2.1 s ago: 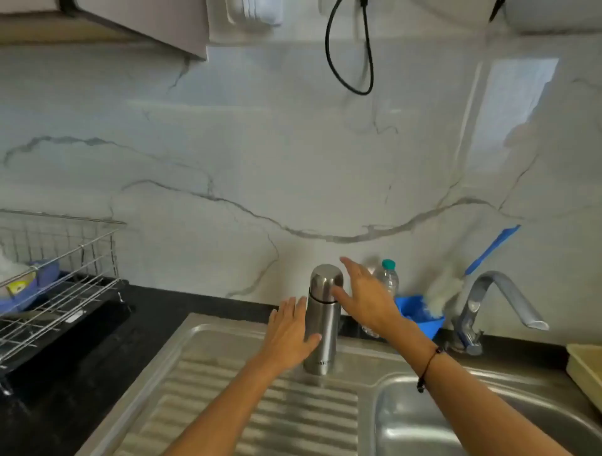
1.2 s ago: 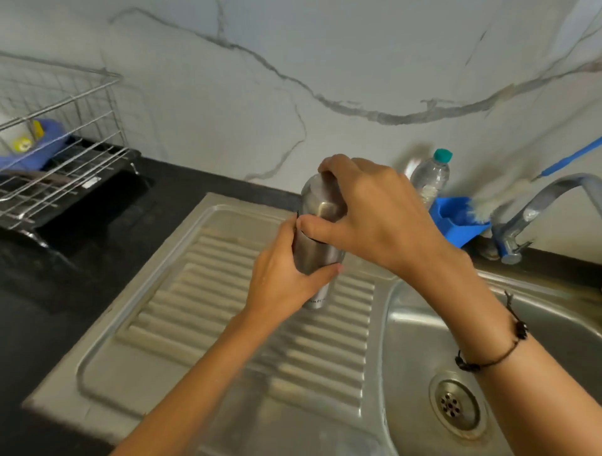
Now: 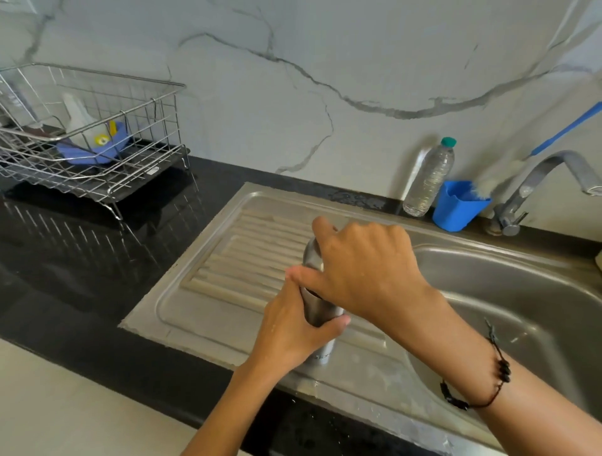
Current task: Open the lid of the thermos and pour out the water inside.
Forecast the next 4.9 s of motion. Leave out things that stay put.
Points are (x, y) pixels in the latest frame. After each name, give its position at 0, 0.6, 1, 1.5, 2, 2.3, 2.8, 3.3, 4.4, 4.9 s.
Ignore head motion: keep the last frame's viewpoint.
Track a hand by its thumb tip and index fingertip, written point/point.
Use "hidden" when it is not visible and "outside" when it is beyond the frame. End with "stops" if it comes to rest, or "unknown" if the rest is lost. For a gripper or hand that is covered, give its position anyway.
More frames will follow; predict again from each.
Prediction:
steel thermos body: (321, 322) (323, 318) (332, 314) (328, 318) (330, 321) (328, 323) (328, 323) (329, 321) (328, 320) (326, 325)
steel cup lid: (316, 257) (324, 259) (342, 248) (341, 253) (339, 260) (337, 264) (332, 268) (334, 273) (370, 257) hidden
black thermos stopper: hidden hidden hidden hidden hidden hidden hidden hidden (335, 262) (320, 265)
left hand: (348, 317)/(318, 288) (347, 317)/(316, 277) (353, 311)/(330, 260) (351, 317)/(329, 271) (351, 324)/(327, 275) (350, 326)/(325, 275) (351, 324)/(326, 268) (351, 326)/(326, 266) (351, 326)/(330, 271) (352, 325)/(326, 284)
right hand: (283, 263)/(330, 239) (300, 269)/(327, 253) (325, 258)/(328, 220) (324, 265)/(326, 232) (312, 266)/(344, 244) (313, 281)/(330, 257) (314, 288)/(323, 260) (337, 284)/(305, 271) (356, 257)/(348, 218) (293, 265)/(334, 257)

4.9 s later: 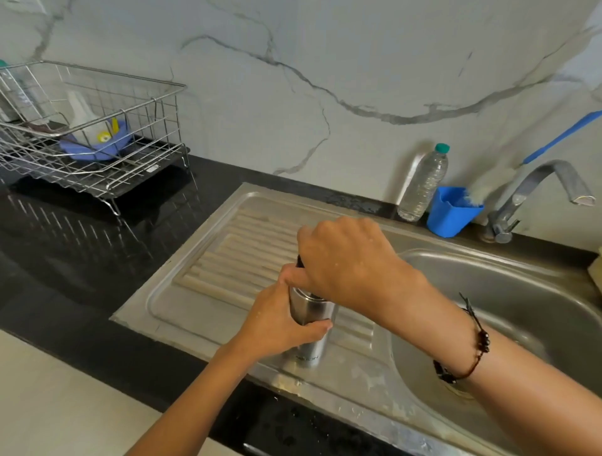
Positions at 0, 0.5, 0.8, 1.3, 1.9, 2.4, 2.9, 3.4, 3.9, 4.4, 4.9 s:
steel thermos body: (310, 324) (310, 326) (307, 330) (314, 324) (317, 324) (318, 322) (319, 325) (318, 327) (315, 326) (319, 317) (319, 313)
black thermos stopper: (301, 264) (304, 266) (316, 282) (313, 277) (323, 266) (325, 267) (323, 267) (325, 267) (325, 273) (350, 215) (356, 275)
left hand: (334, 325)/(312, 284) (329, 328)/(309, 280) (281, 322)/(279, 310) (351, 326)/(322, 258) (348, 316)/(327, 271) (343, 321)/(328, 270) stops
right hand: (275, 263)/(316, 256) (281, 269)/(299, 246) (294, 298)/(299, 274) (304, 293)/(289, 258) (302, 280)/(321, 256) (303, 282)/(318, 245) (297, 279)/(316, 245) (302, 277)/(310, 259) (321, 290)/(285, 251) (356, 235)/(318, 207) (355, 287)/(350, 258)

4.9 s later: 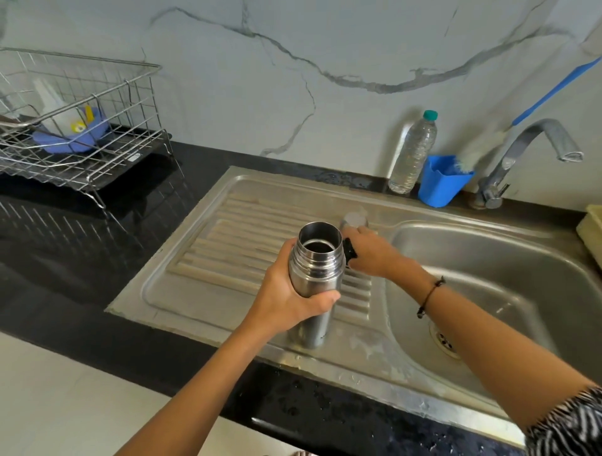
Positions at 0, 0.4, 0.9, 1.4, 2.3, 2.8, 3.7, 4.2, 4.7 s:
steel thermos body: (313, 287) (315, 288) (321, 280) (499, 274) (492, 305) (481, 307) (473, 296) (461, 290) (454, 273)
left hand: (338, 295)/(319, 246) (338, 294)/(319, 246) (350, 290)/(330, 236) (530, 294)/(517, 241) (516, 329)/(519, 292) (504, 332)/(511, 300) (500, 327)/(512, 297) (488, 325)/(499, 297) (482, 319)/(503, 295)
right hand: (349, 262)/(343, 233) (345, 258)/(343, 229) (406, 283)/(404, 274) (558, 386)/(582, 415) (555, 383)/(570, 400) (560, 382)/(579, 403) (558, 383)/(578, 403) (556, 384)/(583, 409) (558, 384)/(580, 408)

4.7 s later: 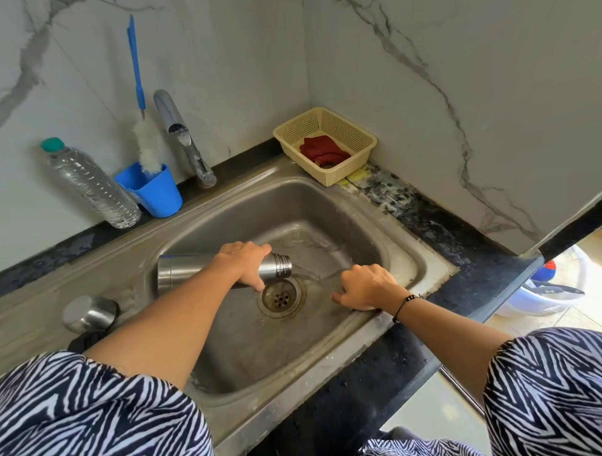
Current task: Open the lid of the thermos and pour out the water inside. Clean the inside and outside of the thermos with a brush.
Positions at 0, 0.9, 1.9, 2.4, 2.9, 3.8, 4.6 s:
steel thermos body: (218, 270) (224, 269) (173, 255) (122, 239) (122, 239) (67, 273) (13, 279)
blue-handled bottle brush: (144, 114) (144, 114) (144, 114) (143, 108) (142, 71) (221, 143) (270, 260)
left hand: (263, 287)/(267, 250) (265, 291)/(269, 249) (114, 217)/(71, 255) (57, 203)/(59, 225) (58, 211)/(59, 225) outside outside
right hand: (330, 290)/(352, 290) (324, 293)/(332, 266) (221, 287)/(232, 237) (123, 142)/(114, 142) (113, 89)/(123, 97) (213, 149)/(196, 145) (276, 270)/(270, 284)

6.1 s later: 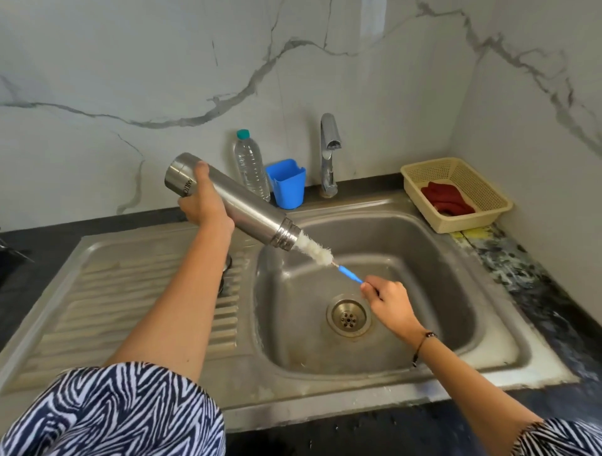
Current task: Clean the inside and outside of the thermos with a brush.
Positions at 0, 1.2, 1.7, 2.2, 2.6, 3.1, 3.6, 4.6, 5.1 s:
steel thermos body: (233, 202) (241, 188) (247, 188) (256, 200) (244, 208) (237, 212) (251, 216) (231, 212) (227, 214)
blue-handled bottle brush: (335, 265) (293, 249) (298, 239) (304, 247) (304, 256) (306, 252) (303, 261) (286, 270) (290, 272)
left hand: (207, 164)/(204, 184) (253, 181)/(258, 194) (259, 181)/(268, 192) (264, 195)/(270, 203) (259, 197)/(262, 208) (250, 201)/(256, 214) (256, 206)/(269, 214) (220, 202)/(258, 207) (233, 209)/(242, 217)
right hand: (363, 282)/(369, 298) (315, 270)/(325, 288) (318, 261)/(328, 273) (321, 258)/(339, 275) (338, 279)/(349, 285) (343, 279)/(351, 278) (324, 277)/(334, 291) (311, 297)/(323, 310) (308, 288)/(307, 282)

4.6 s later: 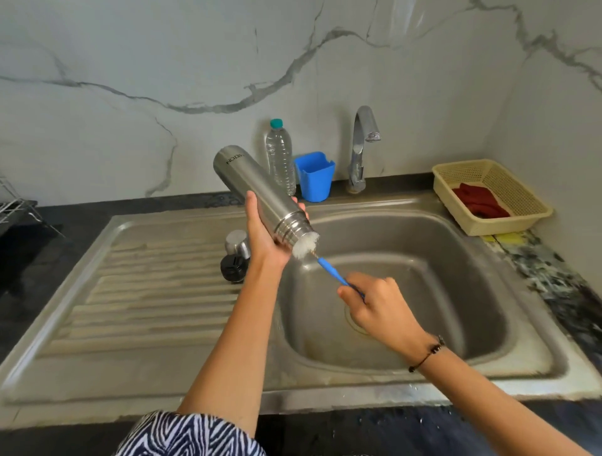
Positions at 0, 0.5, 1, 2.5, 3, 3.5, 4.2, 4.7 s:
steel thermos body: (264, 198) (261, 200) (268, 214) (282, 219) (279, 229) (282, 228) (270, 223) (297, 211)
blue-handled bottle brush: (318, 259) (320, 262) (334, 271) (336, 279) (345, 275) (346, 269) (346, 274) (341, 269)
left hand: (255, 188)/(291, 195) (269, 195)/(273, 205) (281, 209)/(276, 220) (282, 225)/(309, 219) (287, 224)/(300, 231) (293, 223)/(300, 230) (288, 216)/(293, 225) (311, 212)/(318, 215)
right hand: (343, 287)/(353, 302) (338, 279)/(337, 273) (353, 286)/(349, 274) (352, 297)/(347, 312) (383, 316)/(386, 308) (370, 295)/(376, 301) (365, 291)/(371, 309) (354, 288)/(341, 301)

